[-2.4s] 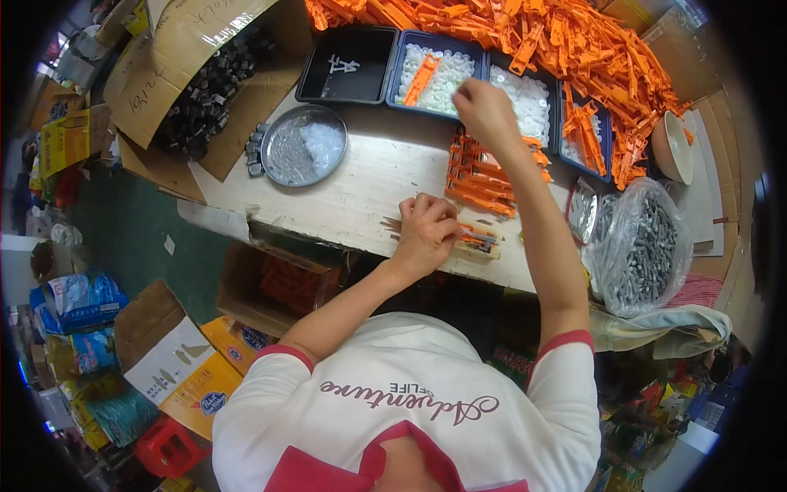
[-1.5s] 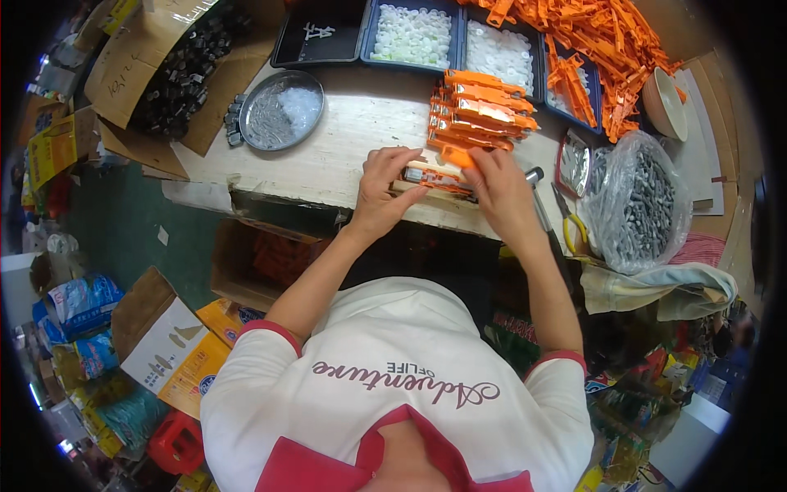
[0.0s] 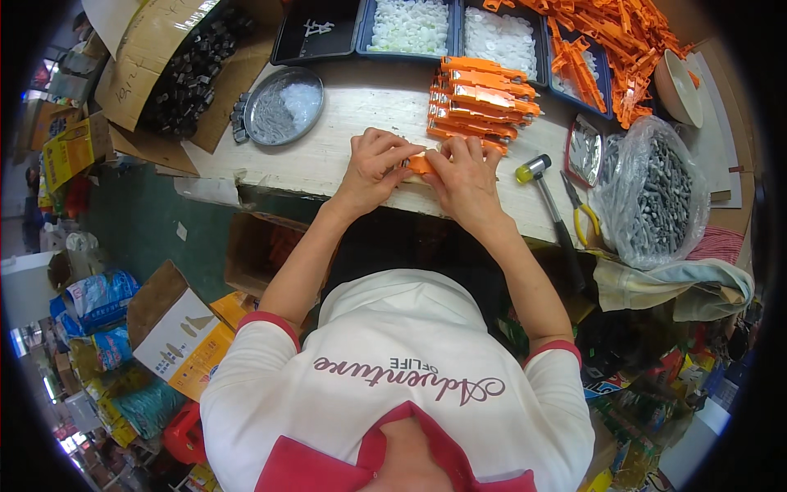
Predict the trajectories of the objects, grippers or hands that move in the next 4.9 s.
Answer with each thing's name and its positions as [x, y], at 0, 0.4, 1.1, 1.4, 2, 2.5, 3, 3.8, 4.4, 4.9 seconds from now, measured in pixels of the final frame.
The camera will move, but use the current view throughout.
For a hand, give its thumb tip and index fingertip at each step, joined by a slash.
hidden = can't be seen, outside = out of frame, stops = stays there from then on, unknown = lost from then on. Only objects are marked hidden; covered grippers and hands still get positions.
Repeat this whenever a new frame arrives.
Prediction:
small mallet with yellow tip: [551, 209] [538, 188] [494, 187] [485, 179] [487, 178] [481, 176] [454, 150] [440, 149] [537, 188] [548, 214]
orange plastic cover shell: [419, 164] [450, 170] [451, 169] [449, 168] [450, 170] [442, 169] [440, 171] [431, 166] [503, 78] [508, 84]
orange shell with fitted mechanism: [425, 173] [450, 179] [450, 176] [448, 175] [449, 177] [442, 175] [441, 177] [432, 171] [503, 83] [508, 89]
left hand: [410, 173]/[422, 152] [408, 169]/[437, 162] [407, 168]/[445, 174] [409, 169]/[446, 174] [408, 172]/[445, 175] [416, 164]/[435, 152] [415, 170]/[428, 139] [434, 205]/[449, 188] [477, 92]/[493, 87] [490, 88]/[510, 79]
right hand: [431, 176]/[430, 157] [529, 188]/[537, 172] [505, 197]/[508, 183] [498, 194]/[499, 175] [495, 191]/[499, 173] [487, 190]/[488, 172] [462, 155]/[468, 153] [453, 158]/[454, 148] [544, 192]/[544, 179] [535, 54]/[527, 45]

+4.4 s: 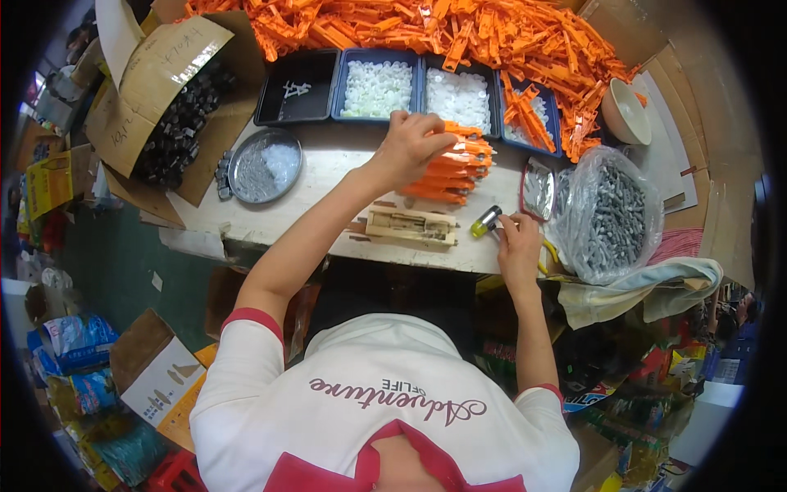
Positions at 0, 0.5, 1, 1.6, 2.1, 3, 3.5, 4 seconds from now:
small mallet with yellow tip: [497, 229] [509, 251] stops
small grey metal block: hidden hidden hidden hidden [230, 193] [226, 208] [387, 216] [385, 217]
left hand: [438, 150]/[452, 145] [450, 144]/[467, 134] [445, 147]/[466, 136] [290, 152]/[289, 138] [231, 203]/[220, 188] [231, 215]/[224, 205] [383, 224]/[385, 213] [384, 215]/[379, 212]
right hand: [503, 232]/[502, 220] [488, 109]/[482, 101] [424, 40]/[411, 30] [417, 31]/[411, 18] [486, 15]/[484, 19] [403, 235]/[389, 211] [411, 223]/[406, 212] [406, 223]/[402, 215]

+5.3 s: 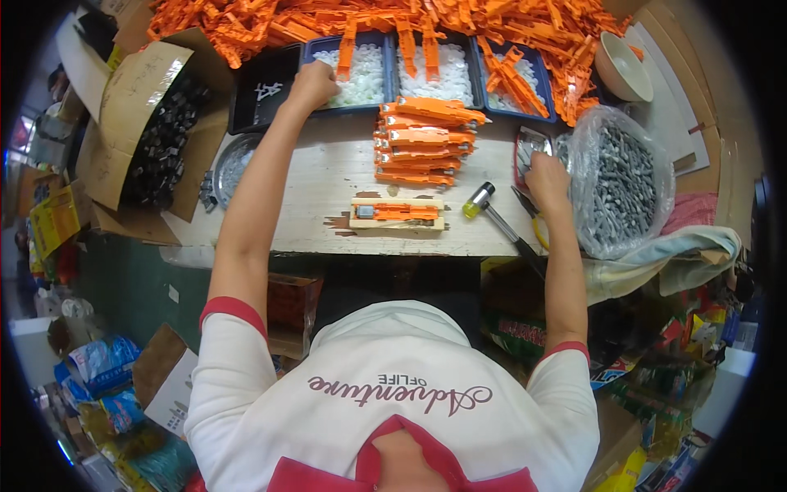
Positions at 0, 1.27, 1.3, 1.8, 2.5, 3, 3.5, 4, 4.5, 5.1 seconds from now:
small white plastic wheel: hidden [405, 217] [405, 217] [396, 209] [379, 196] [376, 202] hidden hidden hidden hidden
left hand: [336, 89]/[332, 85] [404, 221]/[405, 206] [404, 221]/[405, 206] [394, 217]/[399, 198] [375, 204]/[376, 192] [375, 207]/[376, 197] [379, 206]/[373, 196] [409, 79]/[413, 76] [406, 75]/[411, 74] [417, 187]/[422, 175]
right hand: [535, 169]/[535, 167] [416, 201]/[416, 195] [417, 201]/[417, 195] [410, 204]/[413, 201] [401, 204]/[399, 201] [393, 208]/[390, 204] [440, 199]/[439, 193] [469, 204]/[470, 199] [475, 206]/[476, 204] [445, 190]/[444, 183]

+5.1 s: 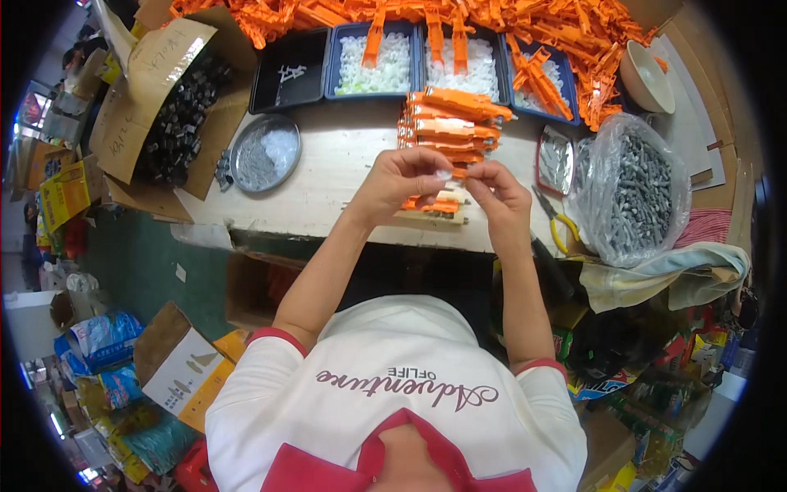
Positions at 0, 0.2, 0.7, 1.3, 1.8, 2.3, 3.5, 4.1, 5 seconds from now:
small white plastic wheel: [443, 175] [434, 195] [429, 204] [420, 197] [408, 199] hidden hidden hidden hidden
left hand: [442, 179]/[447, 167] [430, 199]/[436, 188] [422, 205]/[428, 198] [411, 195]/[415, 192] [402, 209]/[401, 192] [408, 209]/[409, 195] [520, 100]/[521, 100] [513, 114]/[516, 112] [444, 198]/[442, 186]
right hand: [469, 184]/[468, 177] [450, 187]/[448, 181] [439, 192]/[438, 191] [428, 203]/[429, 195] [419, 207]/[418, 201] [430, 206]/[424, 196] [544, 161]/[543, 156] [548, 162]/[546, 155] [464, 175]/[459, 175]

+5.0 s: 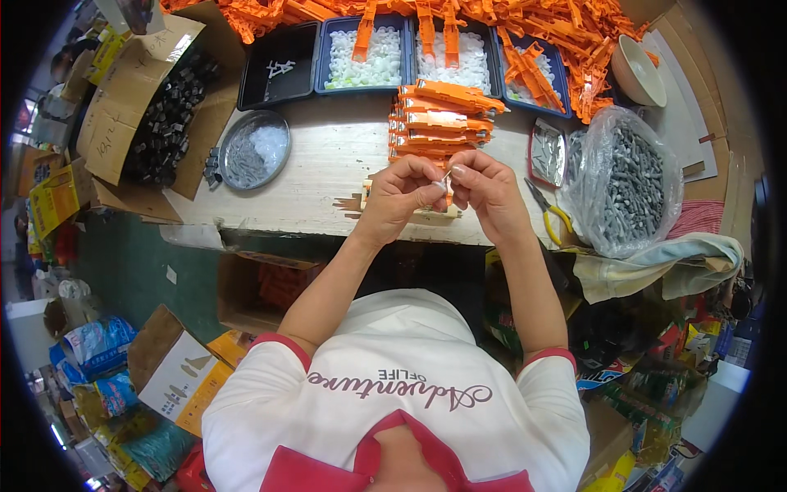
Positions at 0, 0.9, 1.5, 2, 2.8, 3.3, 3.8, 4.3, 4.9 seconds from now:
small white plastic wheel: [440, 184] [438, 200] [429, 197] [407, 191] hidden hidden hidden hidden hidden
left hand: [438, 190]/[436, 178] [429, 211]/[433, 197] [424, 203]/[431, 183] [399, 201]/[399, 192] [406, 200]/[408, 190] [405, 201]/[408, 191] [406, 201]/[409, 190] [410, 201]/[409, 194] [289, 67]/[293, 63]
right hand: [458, 167]/[453, 167] [444, 196]/[440, 194] [443, 205]/[442, 199] [425, 200]/[425, 196] [420, 200]/[417, 195] [422, 200]/[416, 196] [422, 202]/[414, 200] [627, 178]/[627, 171] [622, 212]/[628, 203]

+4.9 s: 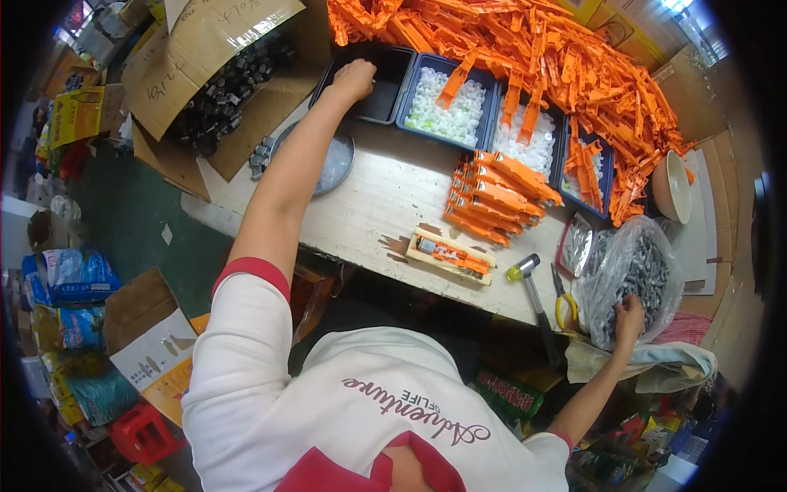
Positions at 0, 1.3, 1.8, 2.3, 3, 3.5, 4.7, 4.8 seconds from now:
grey plastic strip: hidden hidden [563, 266] [466, 258] [455, 257] [464, 267] [469, 258] [468, 258]
small white plastic lever: hidden hidden [340, 180] [435, 248] [441, 251] hidden [457, 252] [457, 252]
left hand: [365, 80]/[369, 77] [312, 168]/[313, 165] [339, 185]/[341, 177] [427, 252]/[435, 243] [434, 251]/[440, 247] [446, 265]/[455, 258] [450, 255]/[451, 249] [449, 255]/[450, 252]
right hand: [620, 308]/[628, 301] [634, 288]/[639, 283] [559, 273]/[566, 265] [478, 269]/[482, 254] [465, 271]/[467, 259] [475, 275]/[472, 263] [480, 263]/[481, 263] [479, 263]/[483, 263]

